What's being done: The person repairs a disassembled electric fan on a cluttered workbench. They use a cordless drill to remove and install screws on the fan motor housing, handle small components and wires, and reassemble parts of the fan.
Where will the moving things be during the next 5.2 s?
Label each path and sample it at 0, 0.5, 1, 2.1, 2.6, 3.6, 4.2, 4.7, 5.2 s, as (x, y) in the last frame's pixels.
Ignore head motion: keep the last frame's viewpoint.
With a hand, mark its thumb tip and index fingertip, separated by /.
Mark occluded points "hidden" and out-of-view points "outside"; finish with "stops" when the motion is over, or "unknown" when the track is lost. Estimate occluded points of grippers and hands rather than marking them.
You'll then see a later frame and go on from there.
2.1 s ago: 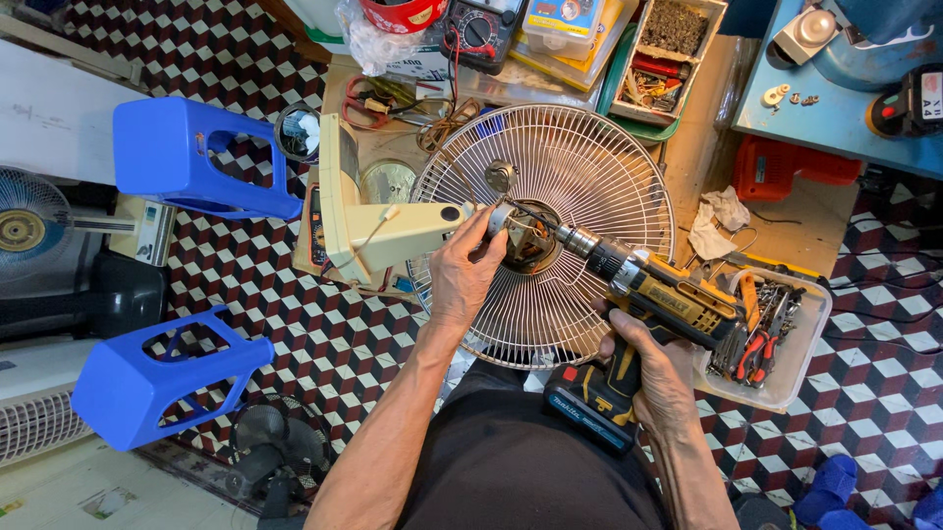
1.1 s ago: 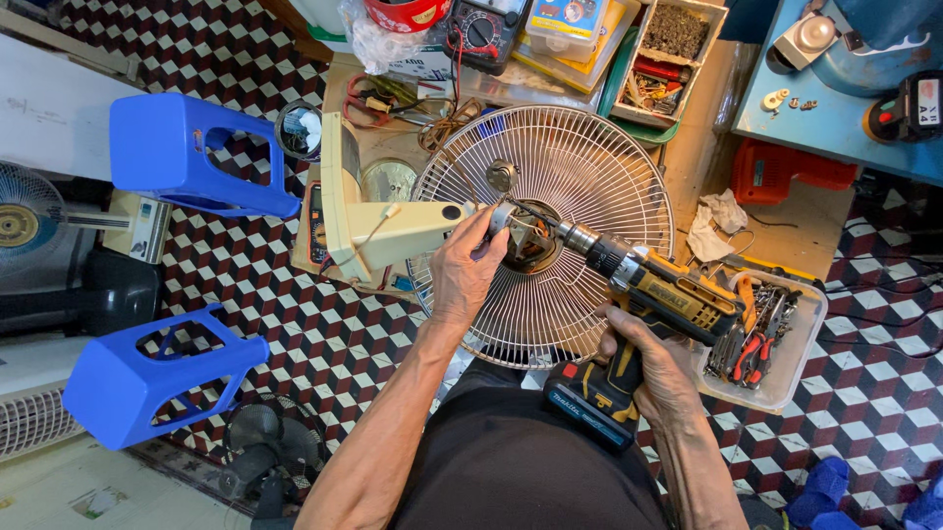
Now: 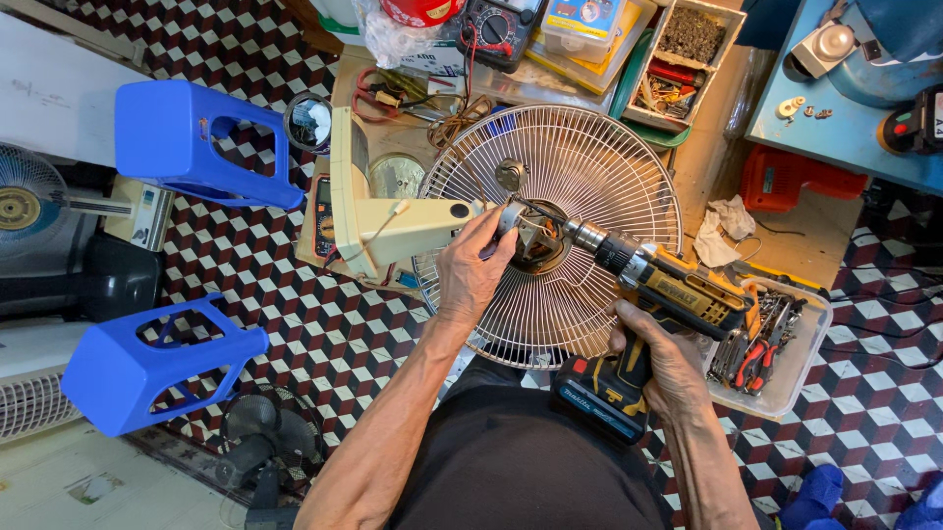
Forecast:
yellow and black cordless drill: (659, 296) (658, 293) (666, 300) outside outside outside outside outside outside
left hand: (515, 234)/(505, 208) (514, 233)/(505, 207) (516, 236)/(506, 204) (602, 249)/(588, 215) (653, 278)/(648, 243) (798, 173)/(796, 163) (866, 99)/(862, 109) (890, 94)/(879, 102) (800, 138)/(798, 153)
right hand: (625, 314)/(618, 310) (621, 310)/(610, 306) (633, 319)/(634, 302) (893, 259)/(918, 238) (893, 258)/(922, 237) (933, 257)/outside (928, 289)/outside (939, 298)/outside (902, 323)/(917, 295)

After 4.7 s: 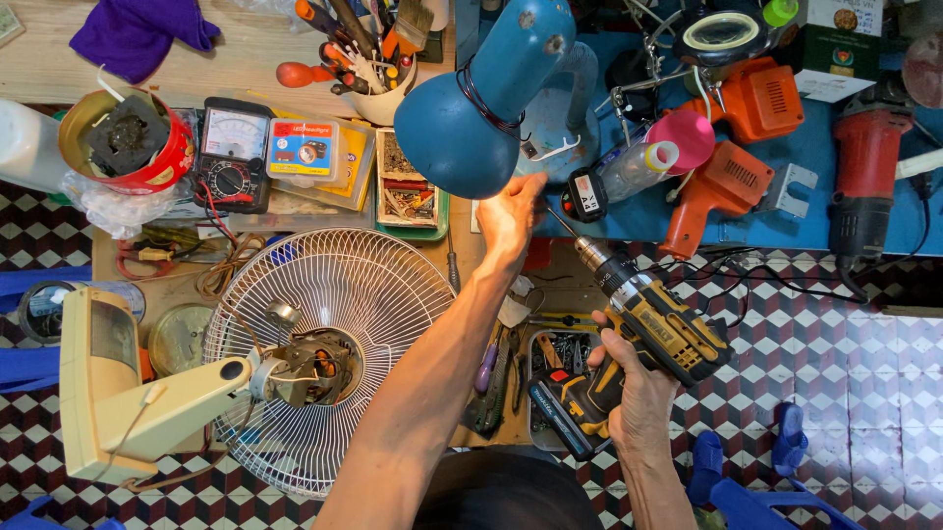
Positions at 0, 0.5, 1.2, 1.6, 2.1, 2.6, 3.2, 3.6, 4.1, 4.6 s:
yellow and black cordless drill: (642, 324) (634, 345) (539, 442) (448, 511) (431, 523) (420, 514) (401, 512) (399, 513) (396, 511) (394, 504)
left hand: (543, 177)/(544, 181) (496, 223)/(506, 230) (347, 337)/(372, 327) (302, 398)/(323, 378) (286, 390)/(286, 362) (289, 386)/(285, 358) (272, 395)/(272, 369) (260, 397)/(263, 379) stops
right hand: (605, 336)/(622, 312) (597, 358)/(604, 330) (509, 470)/(511, 435) outside/(432, 479) outside/(410, 498) outside/(398, 504) outside/(373, 502) outside/(371, 507) outside/(365, 508) (362, 529)/(364, 503)

